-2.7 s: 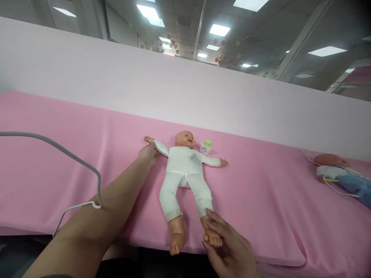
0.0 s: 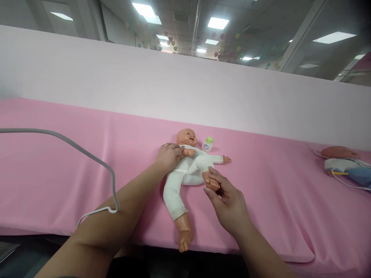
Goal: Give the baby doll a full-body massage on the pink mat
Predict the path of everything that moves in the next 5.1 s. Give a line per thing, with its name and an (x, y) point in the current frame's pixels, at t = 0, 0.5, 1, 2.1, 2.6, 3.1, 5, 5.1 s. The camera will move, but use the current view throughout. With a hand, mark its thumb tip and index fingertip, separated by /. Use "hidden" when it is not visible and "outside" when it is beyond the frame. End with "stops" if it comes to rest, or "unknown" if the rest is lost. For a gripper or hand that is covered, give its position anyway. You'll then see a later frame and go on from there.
left hand: (183, 155)/(186, 149) (180, 153)/(182, 146) (156, 140)/(158, 145) (180, 155)/(183, 148) (167, 144)/(166, 144) (160, 140)/(160, 144) (156, 137)/(158, 141) (163, 138)/(163, 142)
right hand: (207, 189)/(207, 175) (204, 189)/(205, 173) (207, 243)/(203, 220) (199, 181)/(196, 170) (210, 217)/(207, 200) (209, 241)/(203, 220) (212, 234)/(211, 223) (212, 233)/(211, 221)

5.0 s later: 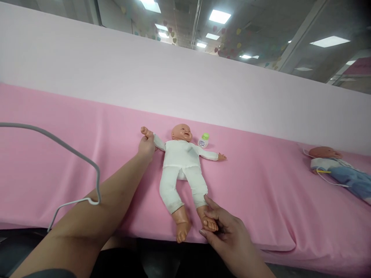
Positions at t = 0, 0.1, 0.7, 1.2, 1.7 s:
left hand: (151, 131)/(153, 136) (158, 133)/(159, 137) (177, 151)/(178, 143) (175, 147)/(174, 141) (148, 135)/(146, 137)
right hand: (204, 227)/(203, 216) (204, 226)/(203, 215) (195, 183)/(196, 174) (201, 188)/(204, 176) (206, 233)/(205, 226)

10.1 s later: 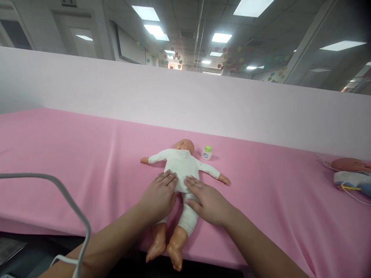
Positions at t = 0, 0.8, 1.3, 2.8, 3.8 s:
left hand: (176, 192)/(181, 179) (180, 189)/(184, 176) (185, 180)/(187, 171) (183, 167)/(183, 161) (181, 159)/(180, 159)
right hand: (186, 200)/(183, 179) (182, 202)/(183, 176) (182, 192)/(184, 170) (182, 174)/(186, 161) (184, 159)/(187, 156)

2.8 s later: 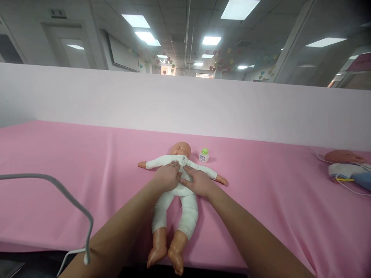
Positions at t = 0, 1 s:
left hand: (181, 174)/(181, 166) (178, 165)/(178, 165)
right hand: (181, 181)/(183, 167) (182, 165)/(185, 161)

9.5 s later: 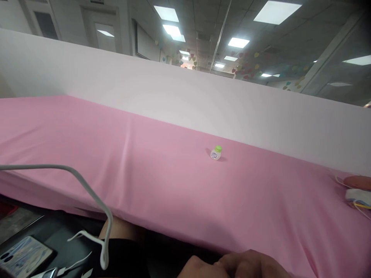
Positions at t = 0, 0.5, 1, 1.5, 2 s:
baby doll with white cloth body: hidden hidden (208, 187) (196, 158) (192, 169)

